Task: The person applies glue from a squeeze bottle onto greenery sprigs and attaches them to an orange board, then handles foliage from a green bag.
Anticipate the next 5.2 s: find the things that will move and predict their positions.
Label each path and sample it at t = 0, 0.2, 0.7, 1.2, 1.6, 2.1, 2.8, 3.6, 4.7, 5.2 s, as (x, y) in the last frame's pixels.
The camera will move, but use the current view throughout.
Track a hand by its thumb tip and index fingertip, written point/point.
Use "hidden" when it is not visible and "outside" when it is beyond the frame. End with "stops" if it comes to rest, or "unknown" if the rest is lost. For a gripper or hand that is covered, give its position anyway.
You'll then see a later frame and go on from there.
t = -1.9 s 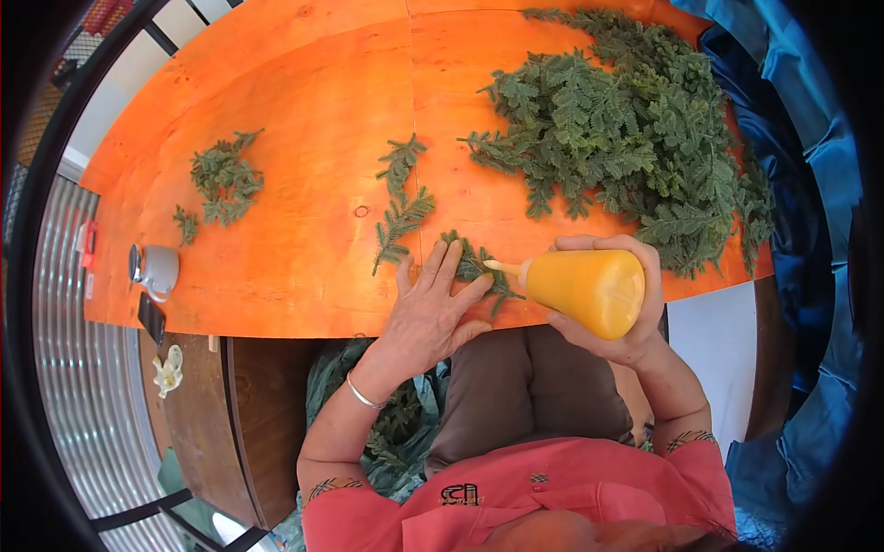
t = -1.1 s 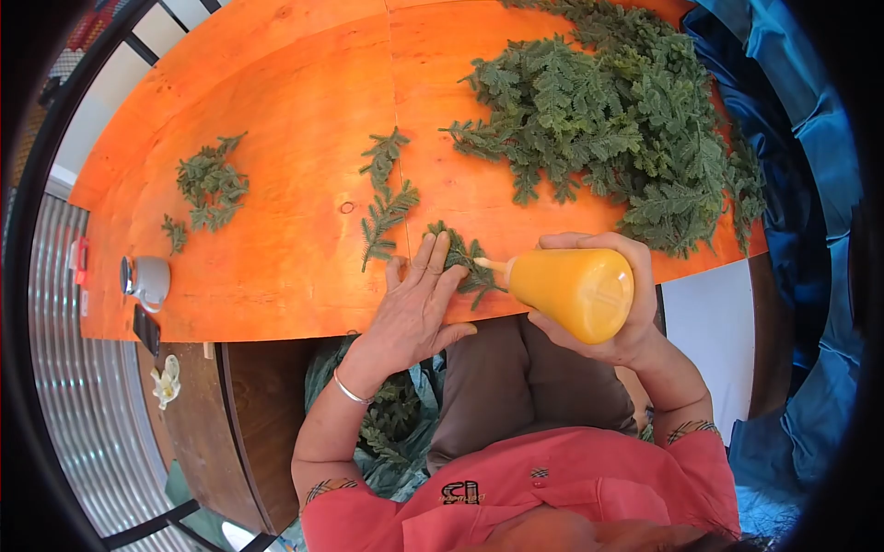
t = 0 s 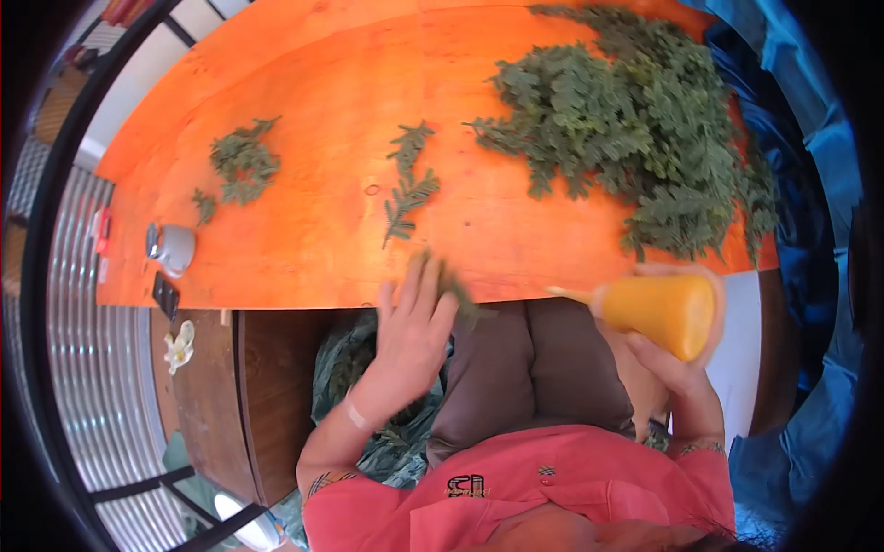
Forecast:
yellow glue squeeze bottle: (655, 312) (671, 316) (687, 283) (698, 230) (690, 217) (657, 230) (631, 228) (582, 225) (619, 211) (630, 219)
green fir sprig: (409, 204) (409, 204) (482, 228) (520, 250) (498, 255) (501, 256) (499, 252) (493, 252) hidden (501, 252)
left hand: (434, 319)/(446, 302) (367, 365)/(361, 339) (493, 269)/(483, 254) (491, 254)/(510, 236) (488, 281)/(493, 250) (491, 299)/(504, 261) (507, 311)/(495, 250) (503, 317)/(505, 261) unknown
right hand: (622, 344)/(677, 268) (644, 351)/(690, 276) (662, 311)/(706, 240) (694, 245)/(717, 199) (681, 236)/(704, 184) (637, 270)/(674, 184) (599, 274)/(649, 178) (558, 266)/(587, 179) (595, 249)/(623, 165) (605, 255)/(637, 175)

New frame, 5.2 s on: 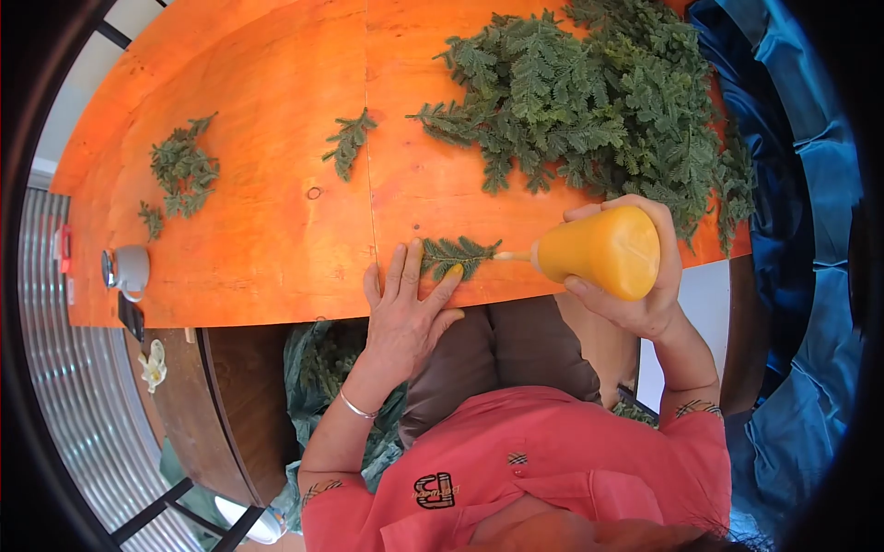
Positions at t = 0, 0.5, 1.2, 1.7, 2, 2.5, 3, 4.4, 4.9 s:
yellow glue squeeze bottle: (597, 251) (641, 297) (648, 305) (551, 295) (520, 290) (519, 298) (537, 303) (542, 289) (581, 294)
green fir sprig: (349, 141) (349, 141) (431, 278) (424, 280) (421, 278) (419, 276) hidden (421, 276) (424, 277)
left hand: (456, 315)/(453, 274) (328, 315)/(312, 299) (423, 315)/(429, 286) (445, 335)/(437, 289) stops
right hand: (565, 287)/(610, 201) (622, 342)/(660, 244) (623, 346)/(668, 254) (520, 340)/(567, 241) (489, 331)/(525, 240) (488, 334)/(523, 249) (506, 343)/(542, 256) (515, 330)/(549, 246) (551, 334)/(592, 248)

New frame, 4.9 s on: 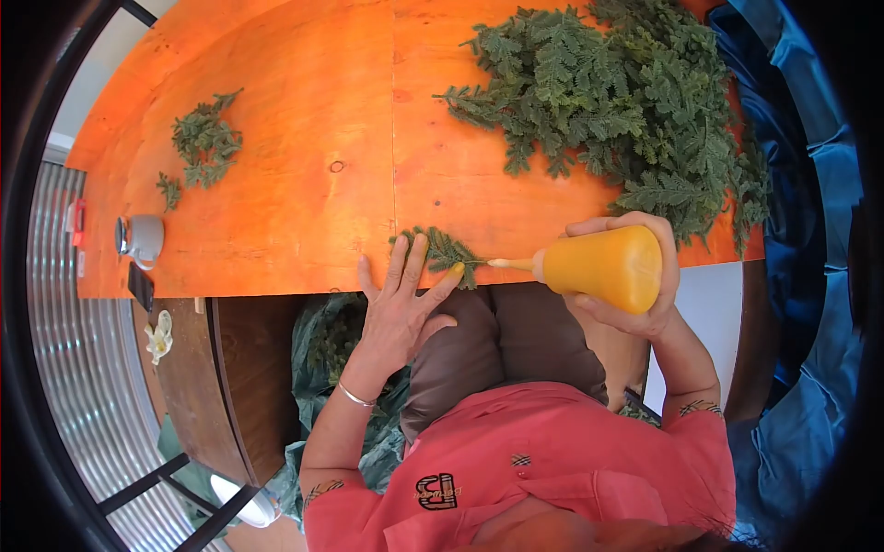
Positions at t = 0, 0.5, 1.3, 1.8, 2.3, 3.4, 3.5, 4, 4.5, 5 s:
yellow glue squeeze bottle: (601, 266) (580, 276) (576, 287) (618, 286) (545, 272) (698, 283) (707, 279) (685, 279) (633, 250) (509, 218)
green fir sprig: hidden hidden hidden hidden hidden (479, 104) (457, 117) (426, 212) (428, 210) (421, 207)
left hand: (451, 323)/(458, 272) (452, 320)/(458, 273) (448, 321)/(458, 273) (447, 321)/(459, 273) (441, 319)/(456, 273) (438, 114)/(444, 99) (415, 137)/(421, 125) (454, 287)/(447, 264) (439, 269)/(435, 228) (437, 270)/(436, 222)
right hand: (569, 308)/(612, 220) (542, 314)/(595, 226) (541, 327)/(586, 244) (582, 323)/(637, 244) (509, 312)/(558, 225) (678, 313)/(720, 241) (687, 310)/(726, 241) (667, 311)/(704, 235) (595, 291)/(656, 202) (475, 255)/(522, 165)

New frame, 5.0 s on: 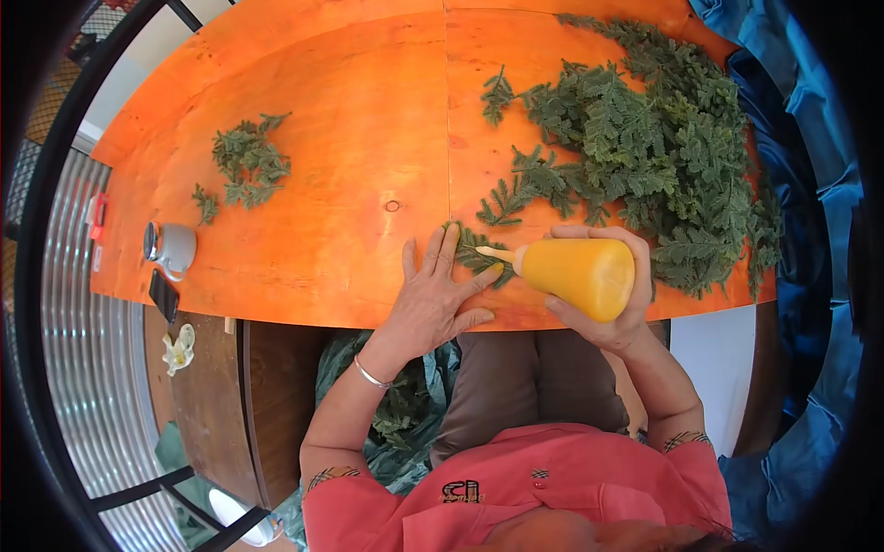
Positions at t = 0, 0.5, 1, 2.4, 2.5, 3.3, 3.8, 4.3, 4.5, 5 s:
yellow glue squeeze bottle: (576, 273) (576, 279) (615, 295) (681, 299) (676, 291) (660, 285) (692, 278) (637, 259) (622, 264) (608, 254)
small green fir sprig: (504, 204) (504, 204) (504, 204) (322, 333) (324, 312) hidden hidden hidden hidden hidden
green fir sprig: hidden hidden hidden (472, 334) (472, 334) (477, 282) (477, 280) (475, 272) (473, 269) (474, 265)
left hand: (490, 314)/(491, 269) (491, 322)/(497, 271) (492, 328)/(495, 277) (323, 356)/(320, 355) (320, 346)/(316, 343) (507, 305)/(499, 287) (510, 309)/(503, 275) (516, 315)/(495, 276) (518, 316)/(495, 277) (523, 322)/(498, 272)
right hand: (542, 305)/(592, 229) (541, 307)/(588, 237) (581, 322)/(631, 257) (682, 325)/(681, 276) (675, 315)/(672, 270) (654, 309)/(673, 257) (688, 303)/(695, 258) (623, 295)/(661, 207) (604, 302)/(643, 207) (587, 293)/(629, 197)

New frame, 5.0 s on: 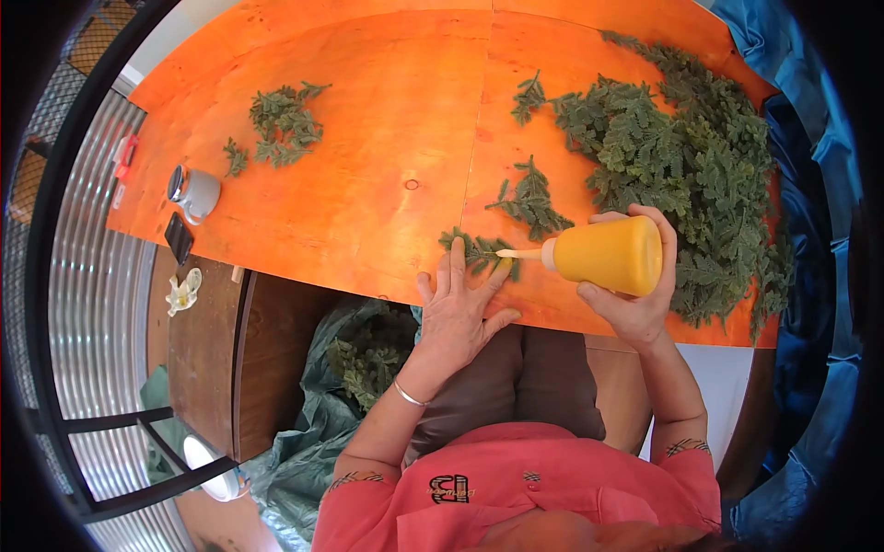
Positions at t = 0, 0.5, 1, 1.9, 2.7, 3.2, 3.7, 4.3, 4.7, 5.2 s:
yellow glue squeeze bottle: (605, 254) (577, 247) (610, 240) (565, 256) (569, 258) (563, 261) (589, 277) (665, 294) (695, 301) (697, 318)
green fir sprig: (479, 251) (475, 244) (479, 249) (477, 249) (479, 243) (477, 244) (482, 245) (459, 310) hidden hidden
green fir sprig: (535, 204) (535, 204) (535, 204) (535, 204) (535, 204) (535, 204) (535, 204) (535, 204) (535, 204) (513, 263)
left hand: (517, 314)/(500, 262) (519, 312)/(497, 254) (512, 296)/(498, 253) (530, 310)/(503, 248) (526, 318)/(514, 264) (527, 315)/(515, 265) (526, 324)/(516, 265) (481, 393)/(494, 335) (503, 213)/(503, 185) (532, 310)/(531, 288)
right hand: (579, 289)/(632, 203) (549, 284)/(598, 195) (582, 275)/(633, 189) (532, 290)/(581, 205) (537, 291)/(583, 207) (542, 285)/(579, 218) (565, 298)/(603, 231) (634, 316)/(695, 250) (691, 320)/(710, 271) (693, 336)/(715, 293)

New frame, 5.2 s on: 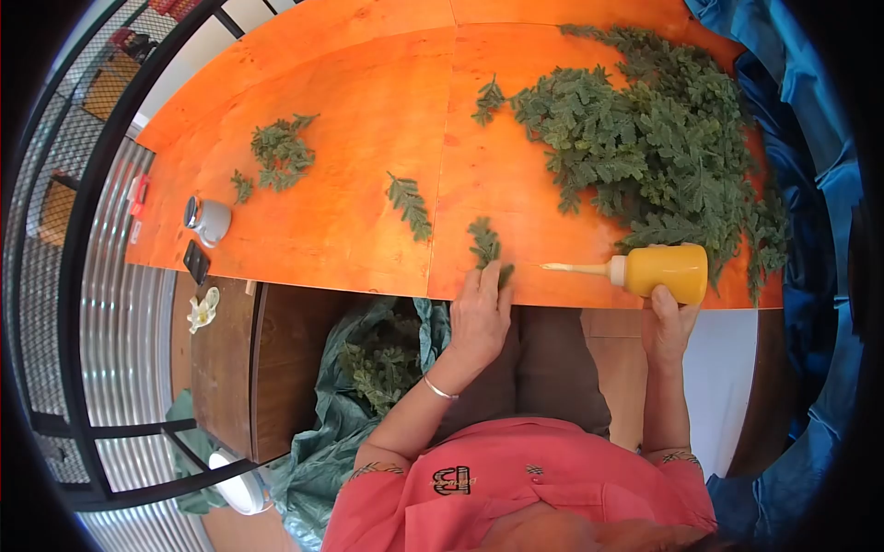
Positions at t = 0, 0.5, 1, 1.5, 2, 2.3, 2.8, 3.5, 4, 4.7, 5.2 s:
yellow glue squeeze bottle: (663, 272) (675, 281) (648, 243) (656, 247) (615, 269) (579, 249) (556, 244) (573, 265) (610, 296) (626, 313) (646, 316)
green fir sprig: (488, 250) (494, 254) (496, 243) (499, 241) (502, 237) (502, 237) (498, 234) (501, 235) (505, 236) (503, 239) hidden
left hand: (502, 287)/(497, 266) (488, 289)/(497, 265) (496, 274)/(500, 249) (501, 263)/(502, 239) (503, 279)/(508, 244) (502, 278)/(508, 242) (501, 281)/(501, 240) (502, 277)/(500, 243) (502, 269)/(502, 246) (498, 260)/(497, 249) (419, 245)/(383, 226)
right hand: (658, 287)/(681, 246) (669, 296)/(696, 254) (633, 259)/(674, 214) (637, 260)/(687, 217) (582, 292)/(649, 239) (547, 273)/(607, 215) (523, 264)/(581, 208) (541, 280)/(602, 229) (576, 307)/(646, 267) (596, 324)/(659, 285) (623, 333)/(683, 282)

